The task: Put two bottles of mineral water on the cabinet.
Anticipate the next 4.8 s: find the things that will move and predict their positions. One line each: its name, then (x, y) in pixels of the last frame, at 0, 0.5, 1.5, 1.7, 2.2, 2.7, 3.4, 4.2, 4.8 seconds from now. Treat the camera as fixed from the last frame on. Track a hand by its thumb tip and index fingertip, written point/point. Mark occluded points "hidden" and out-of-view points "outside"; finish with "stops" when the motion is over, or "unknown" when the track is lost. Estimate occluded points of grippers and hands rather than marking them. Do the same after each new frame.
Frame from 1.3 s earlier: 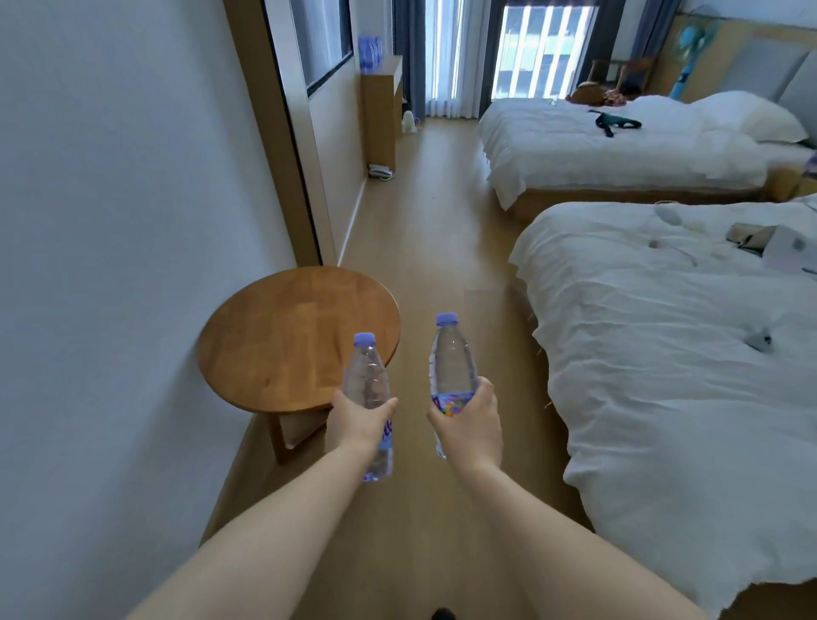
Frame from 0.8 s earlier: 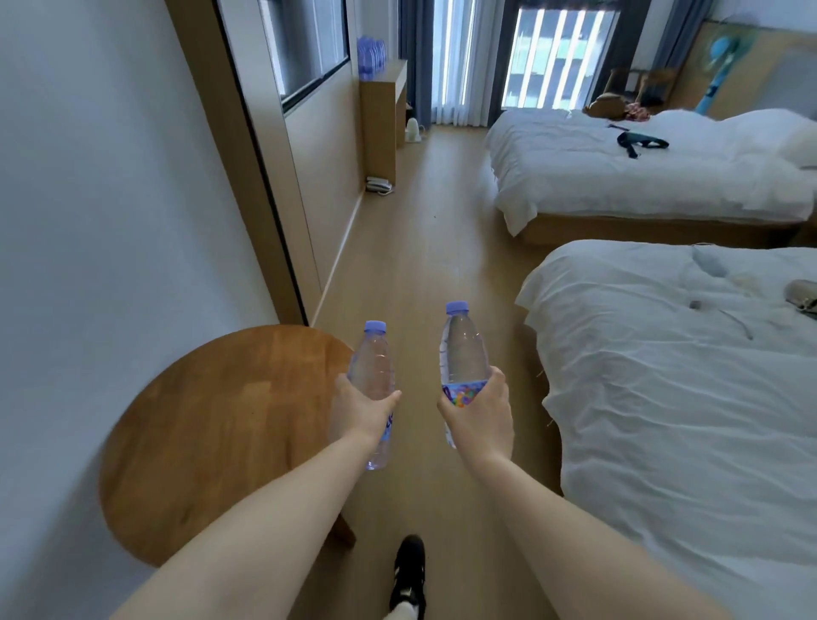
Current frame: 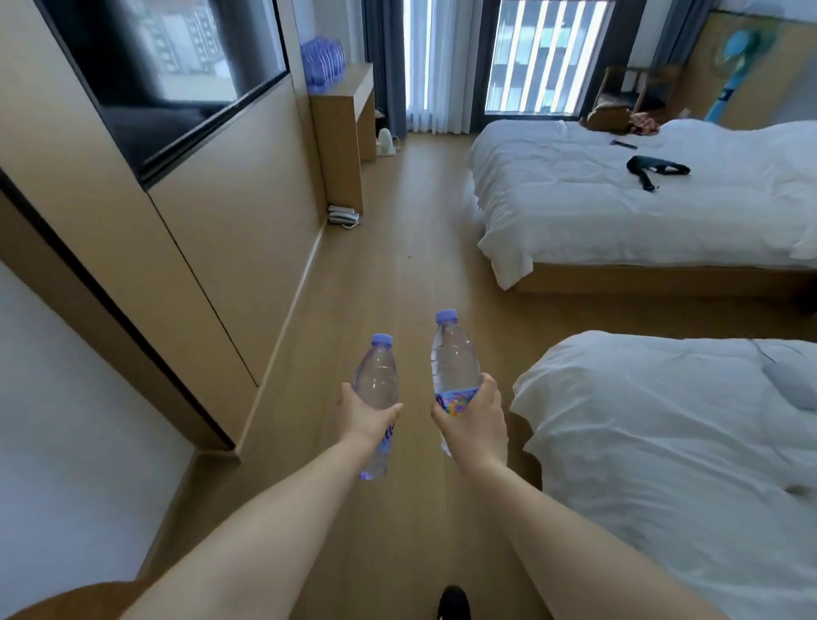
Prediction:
clear water bottle with blue cap: (377, 407) (375, 261) (396, 129) (396, 123) (398, 90) (404, 74) (385, 57) (361, 57) (345, 54)
clear water bottle with blue cap: (454, 382) (427, 240) (426, 118) (424, 108) (421, 82) (422, 66) (398, 50) (369, 52) (352, 56)
left hand: (403, 403)/(364, 391) (392, 255)/(364, 254) (407, 125)/(388, 126) (406, 119)/(389, 122) (405, 87)/(392, 89) (411, 70)/(398, 74) (391, 55)/(381, 55) (364, 53)/(358, 57) (349, 53)/(344, 52)
right hand: (432, 401)/(477, 372) (413, 249)/(440, 238) (417, 122)/(433, 118) (417, 111)/(430, 108) (414, 84)/(425, 82) (417, 69)/(424, 67) (394, 51)/(399, 50) (368, 53)/(368, 54) (356, 58)/(351, 58)

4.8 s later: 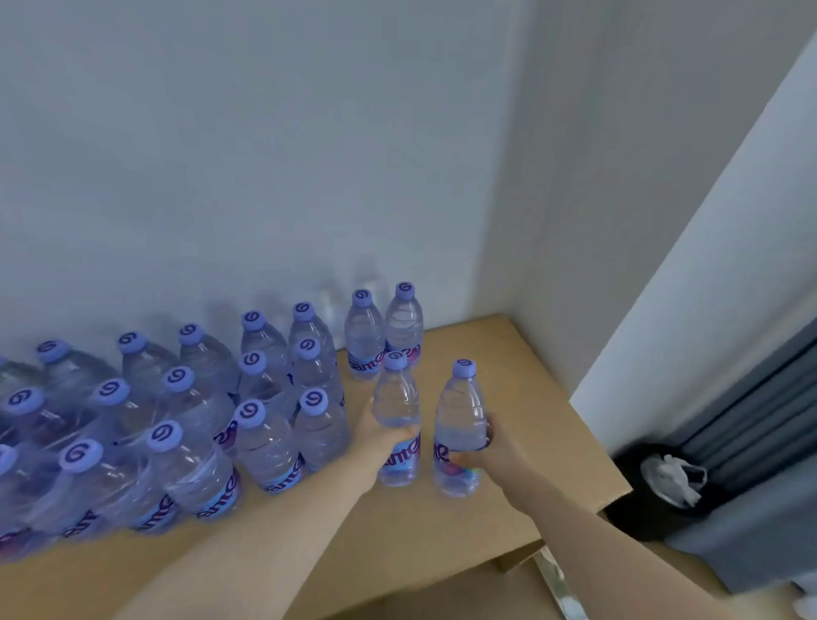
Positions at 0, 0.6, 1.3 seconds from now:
clear water bottle with blue cap: (397, 419) (384, 387) (377, 371)
clear water bottle with blue cap: (460, 428) (437, 379) (421, 364)
left hand: (421, 428)/(406, 404) (408, 402)/(380, 373) (391, 386)/(371, 370)
right hand: (448, 461)/(464, 423) (452, 399)/(444, 361) (416, 387)/(424, 359)

